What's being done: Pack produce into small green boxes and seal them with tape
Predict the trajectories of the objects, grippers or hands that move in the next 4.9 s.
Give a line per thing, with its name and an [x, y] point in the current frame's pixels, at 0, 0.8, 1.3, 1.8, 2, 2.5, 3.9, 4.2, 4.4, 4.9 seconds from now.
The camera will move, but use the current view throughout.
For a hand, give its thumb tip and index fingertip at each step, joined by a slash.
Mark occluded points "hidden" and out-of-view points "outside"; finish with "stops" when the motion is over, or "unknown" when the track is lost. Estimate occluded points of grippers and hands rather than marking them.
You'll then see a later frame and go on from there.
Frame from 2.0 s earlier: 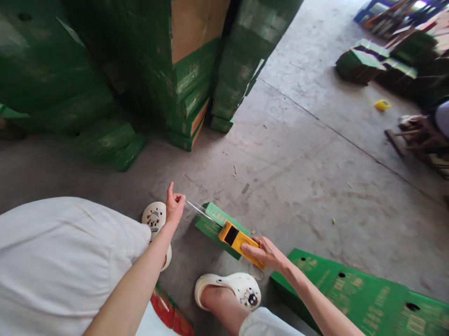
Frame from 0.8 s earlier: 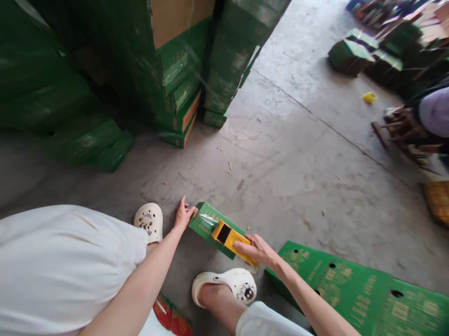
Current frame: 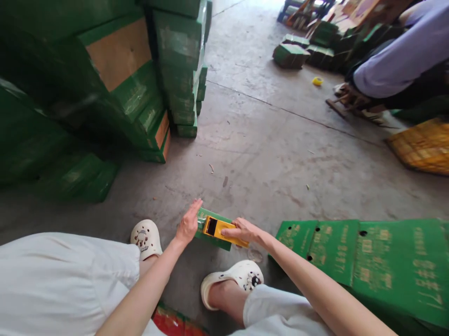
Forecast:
yellow tape dispenser: [224, 231] [265, 254] [264, 252] [265, 254] [265, 255] [252, 245] [227, 233] [249, 250] stops
left hand: [193, 216]/[200, 201] [208, 223]/[208, 207] [228, 232]/[232, 217] [232, 234]/[235, 219] [231, 234]/[235, 219] [221, 245]/[228, 219] [211, 216]/[208, 220] [196, 207]/[194, 210] [192, 207]/[191, 209] [191, 207]/[190, 210]
right hand: [221, 233]/[233, 238] [265, 256]/[272, 263] [262, 255]/[267, 258] unknown

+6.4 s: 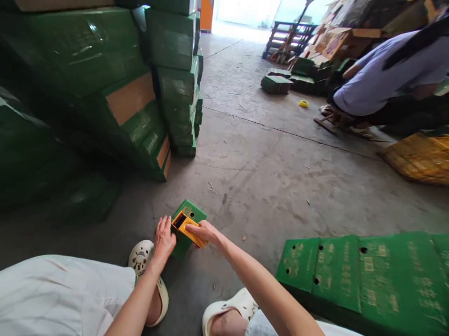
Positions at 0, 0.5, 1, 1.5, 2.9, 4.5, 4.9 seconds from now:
yellow tape dispenser: [189, 229] [191, 236] [206, 267] [185, 224] [224, 280] [200, 240] hidden
small green box: [184, 227] [182, 224] [181, 224] [175, 210] [185, 231] [176, 218] [126, 201]
left hand: [173, 233]/[169, 216] [179, 243]/[171, 221] [180, 244]/[171, 220] [168, 218]/[161, 202] [184, 248]/[177, 216] [173, 212]/[166, 210] [138, 211]/[122, 210]
right hand: [185, 227]/[191, 236] [188, 235]/[194, 246] [201, 256]/[206, 273] [182, 218]/[183, 229] [218, 269]/[227, 290] [195, 231]/[200, 244] unknown

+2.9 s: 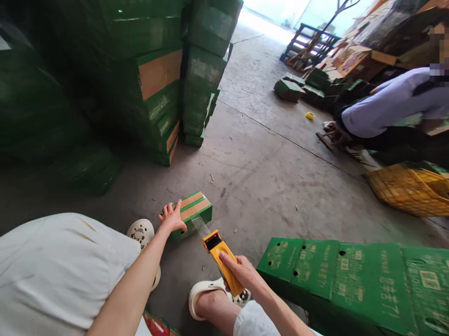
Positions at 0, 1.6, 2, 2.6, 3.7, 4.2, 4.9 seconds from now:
yellow tape dispenser: [223, 262] [201, 225] hidden hidden hidden hidden outside
small green box: [189, 216] [181, 203] [134, 179] [131, 181] hidden hidden hidden
small green box: [428, 291] hidden hidden hidden outside outside [235, 247]
left hand: [184, 231]/[180, 201] [177, 196]/[170, 193] [143, 190]/[127, 186] [148, 197]/[136, 184] outside outside [245, 236]/[252, 229]
right hand: [219, 252]/[225, 270] [196, 217]/[200, 229] unknown

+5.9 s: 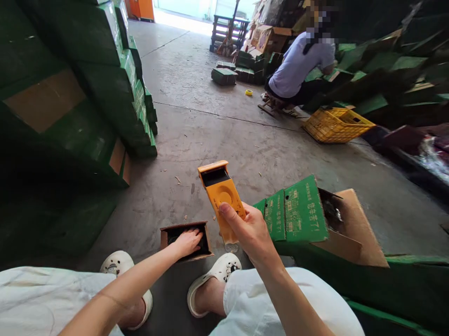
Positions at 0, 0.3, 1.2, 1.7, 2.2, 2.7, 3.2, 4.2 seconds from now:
yellow tape dispenser: [223, 200] [237, 205] [238, 205] [228, 214] [214, 225] stops
left hand: [198, 247]/[204, 235] [193, 251]/[202, 250] [195, 247]/[203, 229] [159, 234]/[151, 221] [175, 235]/[165, 225] [165, 219]/[168, 225] [175, 226]/[175, 229] [202, 245]/[200, 232]
right hand: [221, 202]/[222, 214] [236, 209]/[232, 219] [238, 211]/[233, 220] [224, 222]/[231, 227] [200, 238]/[214, 235] [199, 238]/[213, 236] [205, 239]/[215, 234] [210, 234]/[213, 233]

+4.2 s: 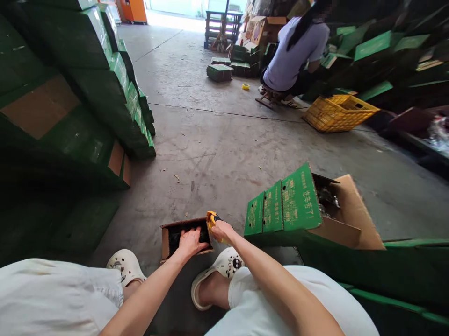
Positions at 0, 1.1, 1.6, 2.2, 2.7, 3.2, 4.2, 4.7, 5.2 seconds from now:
left hand: [202, 241]/[200, 228] [198, 246]/[200, 235] [198, 233]/[198, 232] [194, 231]/[198, 227] [191, 230]/[194, 229] unknown
right hand: [210, 230]/[213, 229] [208, 231]/[212, 228] [209, 231]/[212, 229] [200, 234]/[210, 231] [205, 234]/[208, 230] stops

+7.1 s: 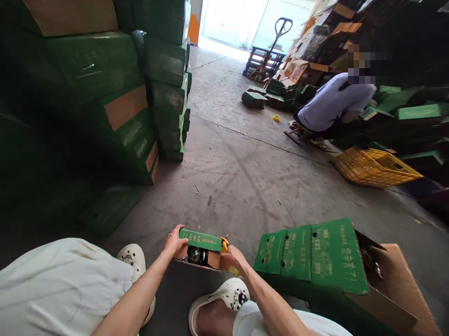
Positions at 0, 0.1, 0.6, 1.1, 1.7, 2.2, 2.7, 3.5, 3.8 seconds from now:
yellow tape dispenser: hidden [232, 251] [206, 231] [200, 227] [201, 244] [214, 249] [223, 259] [225, 255] [225, 254]
left hand: [185, 240]/[184, 226] [185, 241]/[184, 227] [185, 240]/[183, 225] [176, 218]/[179, 218] [188, 213]/[195, 221] [198, 222]/[197, 225] [169, 204]/[168, 207] [192, 267]/[190, 219] [180, 257]/[189, 222]

